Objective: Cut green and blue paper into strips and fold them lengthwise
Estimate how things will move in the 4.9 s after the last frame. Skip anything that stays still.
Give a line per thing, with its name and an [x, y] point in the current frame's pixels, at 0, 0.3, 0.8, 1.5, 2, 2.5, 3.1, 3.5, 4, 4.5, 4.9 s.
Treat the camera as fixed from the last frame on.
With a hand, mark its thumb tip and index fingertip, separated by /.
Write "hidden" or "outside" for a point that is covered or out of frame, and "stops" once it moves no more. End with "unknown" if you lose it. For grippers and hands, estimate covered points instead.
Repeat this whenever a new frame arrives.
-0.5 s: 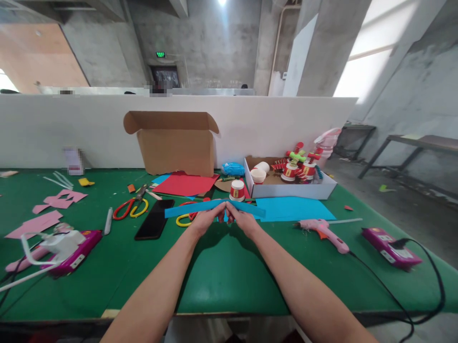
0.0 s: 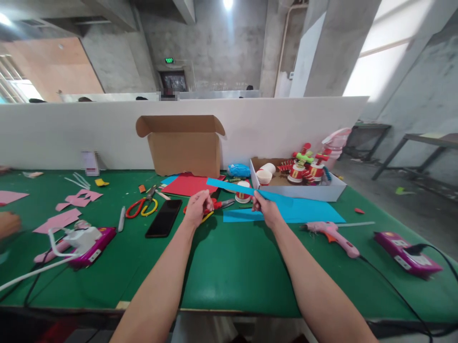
folded blue paper strip: [247, 191] [238, 196] [242, 195] [249, 192] [262, 198] [256, 196] [245, 187] [243, 196] [269, 237] [265, 237] [265, 237]
red utility knife: [218, 204] [218, 204] [218, 204] [218, 204] [218, 204] [218, 204] [218, 204] [218, 204] [218, 204] [214, 204] [196, 222]
left hand: [213, 190]/[210, 204] [230, 202]/[227, 213] [213, 189]/[212, 206] [211, 189]/[211, 203] [229, 198]/[228, 210] [225, 200]/[220, 212] [209, 192]/[203, 205] [210, 198]/[204, 208] [224, 233]/[219, 247] [211, 208]/[214, 201] [184, 226]/[195, 219]
right hand: [252, 188]/[255, 204] [242, 194]/[243, 209] [246, 192]/[248, 207] [253, 190]/[257, 203] [229, 205]/[232, 213] [241, 194]/[244, 209] [277, 179]/[274, 196] [278, 181]/[278, 198] [231, 239]/[228, 229] [230, 241]/[226, 231] [227, 241]/[228, 232]

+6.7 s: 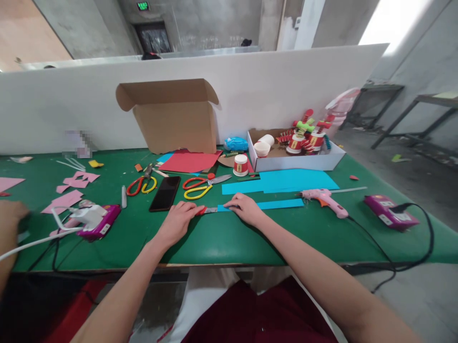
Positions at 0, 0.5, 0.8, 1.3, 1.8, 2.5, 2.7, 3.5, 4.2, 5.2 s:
folded blue paper strip: [261, 206] [261, 205] [261, 206] [261, 205] [262, 205] [261, 206] [263, 213] [254, 214] stops
red utility knife: [201, 212] [203, 212] [204, 213] [206, 214] [210, 213] [212, 214] [209, 215] [207, 215] [208, 217] [216, 218]
left hand: [190, 214]/[204, 208] [190, 215]/[204, 209] [192, 216]/[205, 209] [194, 216]/[207, 210] [196, 216]/[209, 210] [200, 217]/[213, 210] [196, 217]/[210, 210] [195, 218]/[208, 210] [197, 219]/[210, 211] [203, 219]/[216, 213]
right hand: [228, 207]/[222, 207] [228, 207]/[222, 207] [228, 207]/[222, 207] [229, 205]/[222, 207] [230, 205]/[222, 207] [230, 205]/[222, 206] [229, 205]/[222, 206] [237, 211]/[230, 210] stops

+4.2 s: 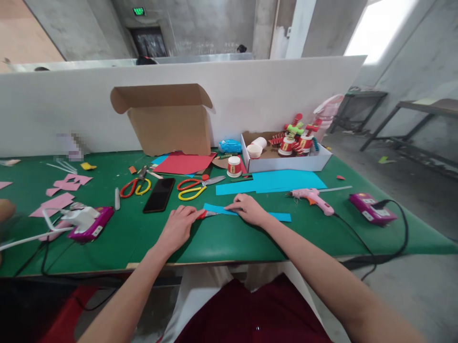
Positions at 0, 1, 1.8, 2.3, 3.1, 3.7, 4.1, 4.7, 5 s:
folded blue paper strip: [247, 212] [247, 212] [247, 213] [242, 213] [242, 213] [242, 213] [237, 211] stops
red utility knife: [202, 215] [208, 215] [213, 216] [214, 216] [218, 216] [220, 217] [212, 215] [216, 216] [217, 216]
left hand: [191, 218]/[205, 211] [198, 218]/[210, 212] [202, 219]/[216, 213] [202, 219]/[216, 213] [208, 220]/[220, 213] [208, 221]/[221, 213] [201, 219]/[213, 211] [205, 218]/[217, 212] [205, 218]/[219, 212]
right hand: [232, 208]/[224, 208] [232, 208]/[225, 209] [234, 207]/[224, 209] [250, 210]/[241, 209] [249, 210]/[241, 210] [247, 211]/[239, 210] [241, 210]/[233, 210] stops

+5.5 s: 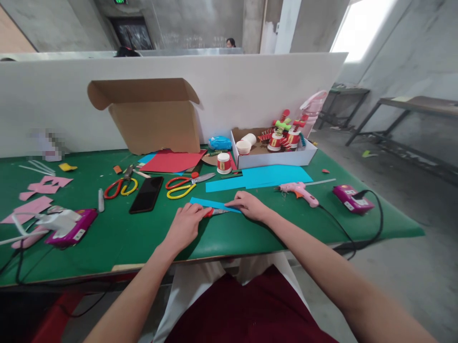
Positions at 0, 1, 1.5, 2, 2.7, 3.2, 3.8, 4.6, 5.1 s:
red utility knife: [209, 213] [214, 213] [217, 213] [220, 215] [226, 215] [228, 216] [201, 201] [168, 200] [168, 203]
left hand: [199, 216]/[212, 209] [203, 217]/[216, 210] [207, 217]/[219, 211] [209, 218]/[222, 211] [215, 218]/[227, 212] [218, 219]/[230, 212] [193, 206]/[205, 199] [157, 209]/[168, 197] [157, 211]/[171, 201]
right hand: [234, 205]/[223, 207] [241, 204]/[232, 204] [245, 206]/[236, 207] stops

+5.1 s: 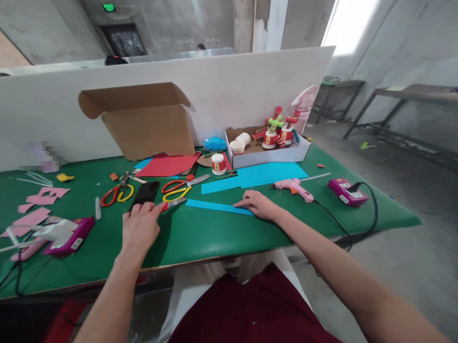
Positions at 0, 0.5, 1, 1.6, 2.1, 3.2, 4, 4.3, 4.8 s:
red utility knife: [164, 207] [166, 207] [172, 209] [183, 212] [213, 216] [229, 218] [231, 219] [232, 219] [224, 217]
left hand: [152, 216]/[167, 205] [155, 214]/[166, 204] [161, 215]/[173, 206] [172, 218]/[184, 209] [203, 220]/[214, 212] [217, 224]/[230, 214] [219, 225]/[233, 215] [221, 226]/[234, 217] [211, 223]/[223, 213]
right hand: [242, 205]/[233, 207] [242, 205]/[233, 207] [242, 205]/[233, 206] [242, 205]/[232, 206] [241, 205]/[233, 206] [242, 205]/[235, 208] [254, 209]/[247, 211] [254, 209]/[247, 211] [240, 207]/[235, 209]

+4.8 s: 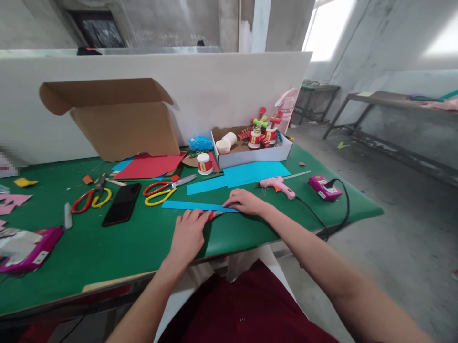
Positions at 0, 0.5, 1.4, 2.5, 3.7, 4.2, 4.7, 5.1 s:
folded blue paper strip: [203, 207] [191, 206] [193, 208] [193, 211] [197, 213] stops
red utility knife: [210, 216] [195, 217] [205, 218] [207, 220] [210, 223] [209, 225] [214, 224] [215, 225]
left hand: [197, 223]/[210, 212] [183, 224]/[196, 213] [192, 225]/[205, 215] [196, 226]/[209, 215] [198, 230]/[211, 220] [197, 231]/[212, 222] [200, 230]/[215, 222] [202, 230]/[216, 222]
right hand: [227, 206]/[222, 207] [222, 205]/[217, 205] [226, 207]/[220, 207] [228, 207]/[221, 207] [234, 212]/[225, 215] stops

